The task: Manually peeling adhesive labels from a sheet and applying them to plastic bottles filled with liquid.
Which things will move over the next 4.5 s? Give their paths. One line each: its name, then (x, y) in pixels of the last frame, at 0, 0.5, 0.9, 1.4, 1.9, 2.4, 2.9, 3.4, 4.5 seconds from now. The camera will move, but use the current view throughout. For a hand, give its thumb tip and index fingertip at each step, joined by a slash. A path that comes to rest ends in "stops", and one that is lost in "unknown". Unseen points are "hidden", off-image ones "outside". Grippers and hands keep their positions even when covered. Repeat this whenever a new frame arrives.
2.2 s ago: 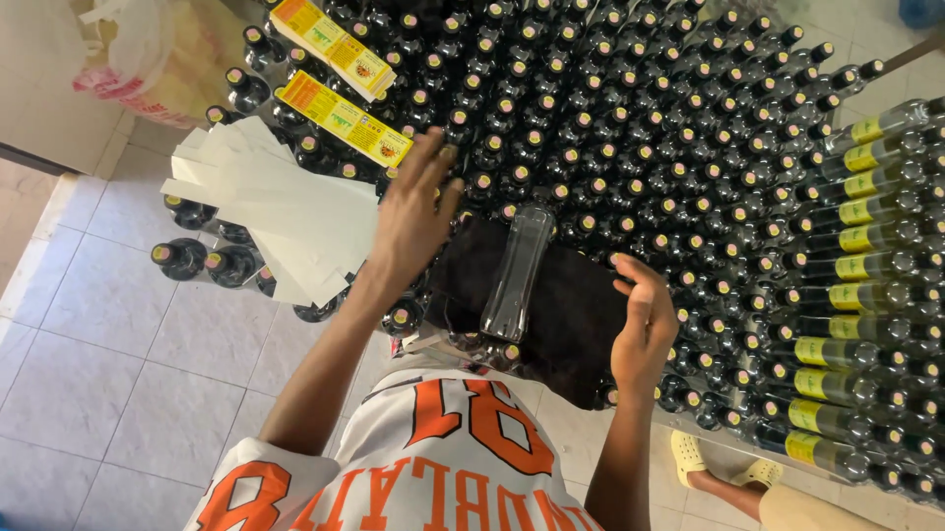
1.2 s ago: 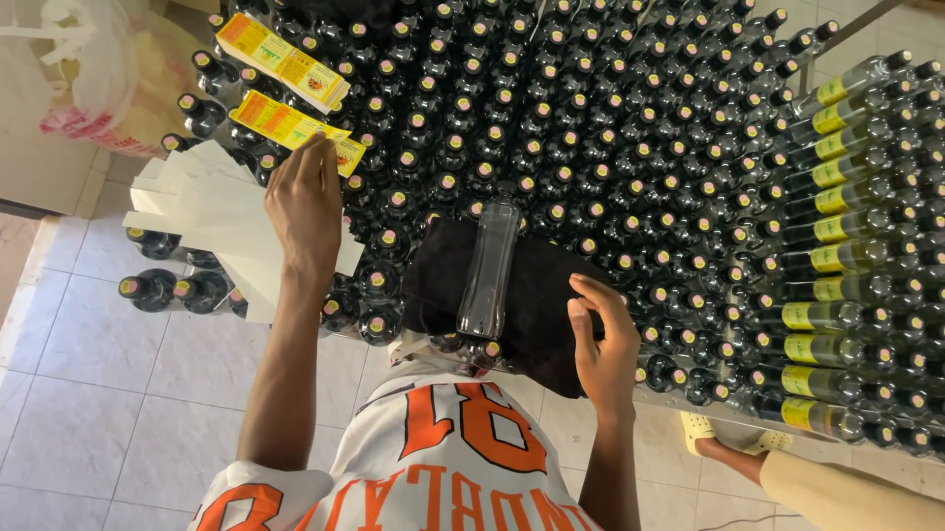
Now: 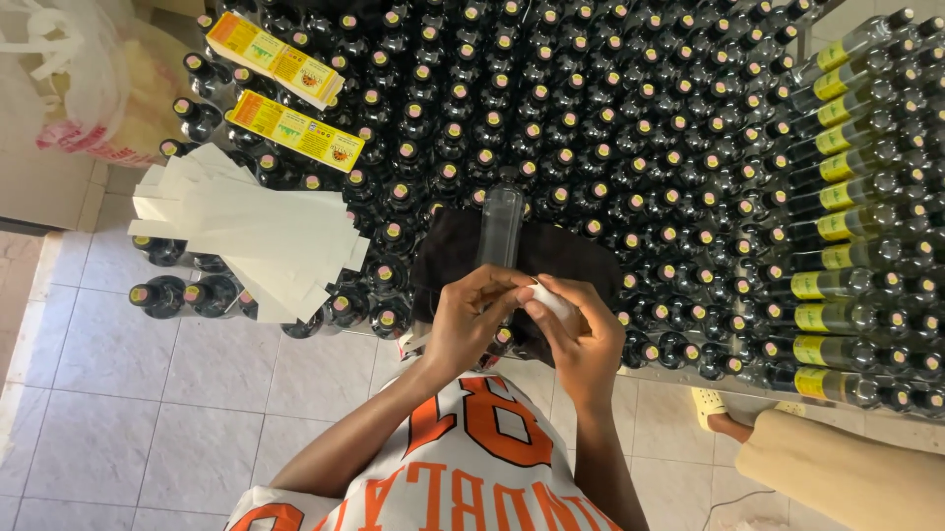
yellow adhesive label: (549, 301) (543, 302) (498, 291) (531, 321) (531, 318) (541, 296) (558, 286) (536, 312) (571, 272)
white label backing strip: (549, 301) (544, 302) (499, 290) (530, 322) (528, 321) (539, 298) (555, 292) (533, 319) (243, 216)
left hand: (531, 294)/(536, 280) (513, 290)/(524, 273) (474, 261)/(473, 217) (538, 307)/(541, 263) (536, 288)/(529, 262) (538, 282)/(546, 266) (540, 292)/(549, 281) (549, 328)/(573, 280) (165, 193)/(163, 174)
right hand: (527, 304)/(543, 281) (567, 297)/(572, 294) (573, 329)/(562, 315) (569, 315)/(576, 291) (561, 305)/(563, 293) (555, 314)/(554, 301) (580, 295)/(587, 298) (529, 319)/(538, 316) (599, 301)/(599, 290)

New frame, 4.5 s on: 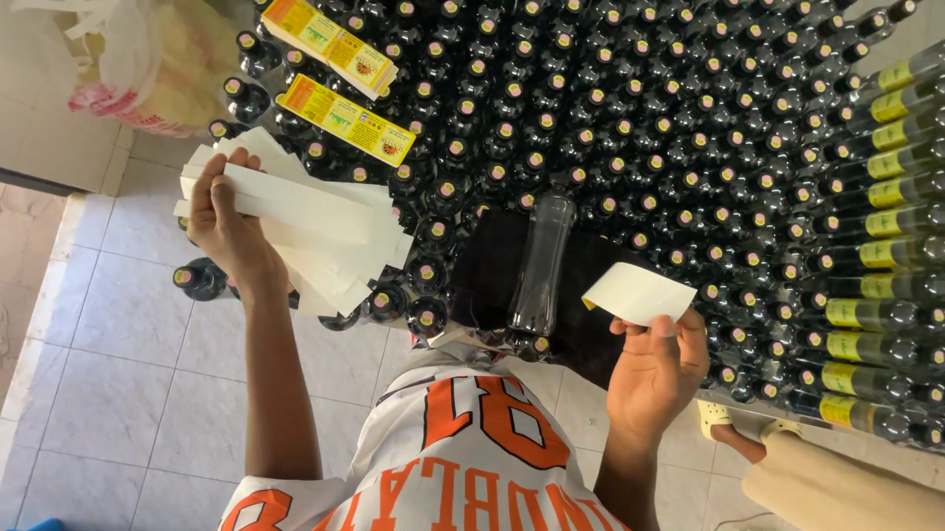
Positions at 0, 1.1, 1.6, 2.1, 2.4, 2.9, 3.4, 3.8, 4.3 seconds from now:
yellow adhesive label: (638, 294) (573, 269) (575, 275) (559, 309) (561, 284) (557, 280) (555, 279) (560, 278) (563, 280)
white label backing strip: (292, 204) (317, 203) stops
left hand: (223, 178)/(223, 158) (529, 276)/(531, 253) (526, 265)/(532, 247) (526, 291)/(520, 292) (527, 268)/(522, 267) (525, 265)/(520, 263) (518, 265)/(510, 266) (530, 261)/(523, 258) (534, 260)/(528, 261)
right hand: (661, 324)/(661, 312) (584, 358)/(576, 319) (594, 320)/(579, 302) (577, 318)/(584, 311) (577, 292)/(581, 281) (574, 283)/(575, 266) (570, 286)/(576, 264) (578, 285)/(582, 263) (579, 285)/(582, 268)

